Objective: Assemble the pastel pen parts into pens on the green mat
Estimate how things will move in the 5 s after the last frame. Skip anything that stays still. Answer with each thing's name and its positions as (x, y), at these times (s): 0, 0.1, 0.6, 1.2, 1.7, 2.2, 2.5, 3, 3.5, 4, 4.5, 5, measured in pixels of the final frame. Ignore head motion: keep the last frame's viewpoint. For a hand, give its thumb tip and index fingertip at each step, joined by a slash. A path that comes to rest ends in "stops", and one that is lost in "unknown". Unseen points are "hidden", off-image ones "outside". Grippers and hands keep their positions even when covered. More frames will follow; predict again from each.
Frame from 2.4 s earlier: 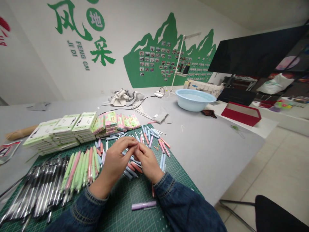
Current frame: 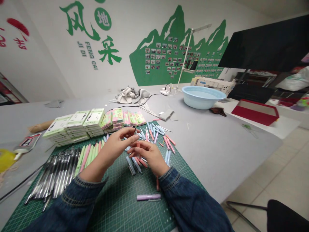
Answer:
pink pen barrel: (139, 148) (138, 149) (136, 154) (146, 147) (148, 146) (148, 146) (145, 146) (142, 147) (143, 147) (146, 145) (150, 145) (151, 145)
thin white pen refill: (136, 133) (136, 137) (133, 141) hidden hidden hidden hidden hidden hidden hidden hidden hidden
left hand: (137, 136)/(138, 134) (136, 132)/(137, 133) (134, 134)/(134, 137) (117, 133)/(117, 134) (119, 136)/(120, 137) (119, 138)/(121, 138) (121, 133)/(122, 132) (136, 128)/(136, 126) (137, 128)/(137, 126) (130, 128)/(131, 124) (117, 139)/(117, 140) (142, 160)/(143, 161)
right hand: (136, 147)/(131, 147) (135, 148)/(131, 147) (133, 151)/(130, 147) (146, 138)/(142, 143) (148, 137)/(144, 143) (146, 138)/(142, 143) (144, 139)/(140, 144) (142, 141)/(139, 146) (142, 141)/(140, 147) (145, 139)/(141, 144) (151, 135)/(147, 140) (152, 135)/(147, 139)

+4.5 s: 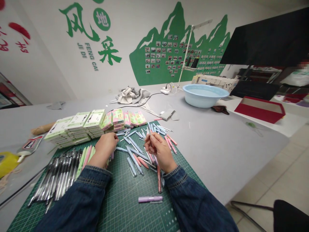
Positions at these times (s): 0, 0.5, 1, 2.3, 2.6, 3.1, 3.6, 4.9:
pink pen barrel: (151, 147) (151, 147) (149, 148) (140, 148) (136, 147) (135, 147) (134, 147) (132, 147)
pink pen cap: (142, 162) (145, 165) (125, 132) (135, 143) (131, 141) (130, 141) (128, 140) (126, 139)
left hand: (118, 140)/(118, 141) (143, 162)/(144, 162) (128, 132)/(129, 130) (136, 141)/(137, 140) (133, 142)/(136, 143) (133, 141)/(134, 138) (133, 140)/(136, 135) (131, 139)/(133, 137)
right hand: (151, 136)/(148, 141) (152, 136)/(148, 141) (147, 139)/(144, 144) (135, 151)/(140, 148) (135, 150)/(136, 154) (136, 148)/(133, 155) stops

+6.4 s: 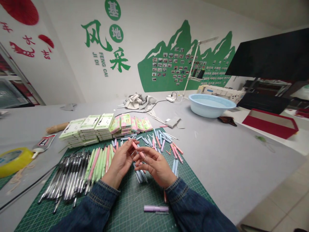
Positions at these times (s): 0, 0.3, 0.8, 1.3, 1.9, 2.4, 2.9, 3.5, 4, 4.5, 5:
pink pen barrel: (139, 151) (129, 146) (102, 161) hidden hidden hidden hidden (105, 160) stops
pink pen cap: (135, 146) (126, 134) (104, 149) hidden hidden hidden hidden hidden hidden hidden hidden
pink pen barrel: (179, 148) (179, 148) (179, 148) (179, 148) (179, 148) (179, 148) (179, 148) (179, 148) (176, 145) (175, 142) (167, 141)
left hand: (132, 141)/(135, 141) (132, 141)/(135, 141) (106, 154)/(101, 156) (119, 154)/(119, 155) (119, 147)/(119, 149) (120, 147)/(118, 150) (123, 151)/(126, 145) (133, 155)/(137, 150) (135, 154)/(137, 152) (135, 155)/(138, 151) (166, 221)/(177, 195)
right hand: (144, 157)/(139, 150) (143, 158)/(139, 148) (150, 151)/(149, 149) (144, 164)/(139, 162) (142, 165)/(139, 163) (142, 166)/(139, 164) (142, 165)/(140, 163) (156, 153)/(153, 151) (177, 145)/(178, 145) (177, 147)/(176, 143) (167, 144)/(168, 136)

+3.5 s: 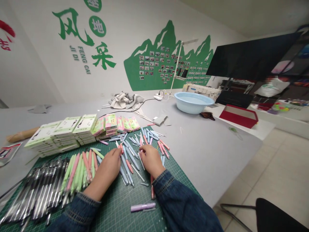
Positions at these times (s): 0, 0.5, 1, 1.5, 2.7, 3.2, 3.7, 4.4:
pink pen barrel: (165, 145) (162, 142) (161, 139) (153, 139) (144, 149) (134, 156) (130, 157) (124, 157)
purple pen: (143, 207) (143, 207) (143, 207) (147, 206) hidden (140, 187) stops
left hand: (119, 157)/(123, 151) (121, 156)/(123, 153) (121, 156)/(124, 152) (151, 218)/(162, 190) (146, 191)/(155, 181) (132, 165)/(132, 158) (121, 157)/(123, 155) (119, 156)/(120, 154)
right hand: (143, 152)/(140, 150) (163, 142)/(164, 141) (163, 143)/(162, 140) (153, 142)/(154, 134) (145, 148)/(146, 139) (135, 156)/(139, 150) (131, 162)/(129, 155) (129, 161)/(125, 159)

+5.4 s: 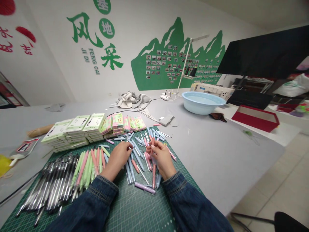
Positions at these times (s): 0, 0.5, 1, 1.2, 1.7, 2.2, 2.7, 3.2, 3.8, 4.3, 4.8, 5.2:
pink pen barrel: (153, 144) (153, 145) (155, 144) (156, 144) (156, 144) (156, 144) (157, 143) (157, 143) (155, 146) (149, 152) (138, 154) (136, 154)
thin white pen refill: hidden hidden hidden hidden hidden hidden hidden hidden (140, 142) (129, 136) (126, 140) (130, 136)
left hand: (130, 149)/(133, 149) (132, 151)/(137, 151) (135, 152)/(138, 152) (143, 158)/(146, 158) (148, 163)/(151, 162) (136, 143)/(139, 144) (141, 143)/(143, 143) (141, 144)/(143, 145) (142, 142)/(145, 143) (132, 141)/(131, 136) (120, 133)/(124, 134) (129, 138)/(131, 140)
right hand: (151, 145)/(150, 143) (152, 146)/(151, 144) (154, 145)/(154, 143) (155, 144)/(154, 142) (154, 144)/(154, 142) (155, 144)/(155, 142) (156, 143)/(155, 141) (156, 143)/(156, 141) (152, 148)/(152, 147) (142, 150)/(143, 152) (137, 153)/(134, 151) (134, 155)/(131, 155)

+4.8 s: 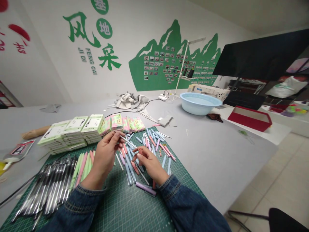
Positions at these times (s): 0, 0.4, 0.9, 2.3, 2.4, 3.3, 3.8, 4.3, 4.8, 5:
pink pen barrel: (139, 155) (137, 155) (135, 157) (141, 160) (141, 162) (139, 163) (138, 165) (136, 169) stops
thin white pen refill: (127, 141) (130, 137) (134, 149) (136, 150) (135, 150) (134, 154) (136, 155) (134, 154) (135, 154) (133, 158)
left hand: (121, 134)/(125, 136) (130, 139)/(131, 141) (136, 143)/(139, 144) (135, 144)/(135, 147) (136, 144)/(135, 149) (129, 140)/(131, 142) (139, 146)/(139, 153) (134, 144)/(135, 150) (136, 145)/(132, 153) (129, 139)/(129, 144)
right hand: (138, 154)/(134, 152) (135, 156)/(132, 156) (137, 155)/(135, 160) (139, 152)/(133, 158) (139, 153)/(133, 159) (137, 155)/(132, 161) (137, 158)/(135, 157) (137, 156)/(132, 158) (137, 156)/(134, 158) (134, 161)/(133, 160)

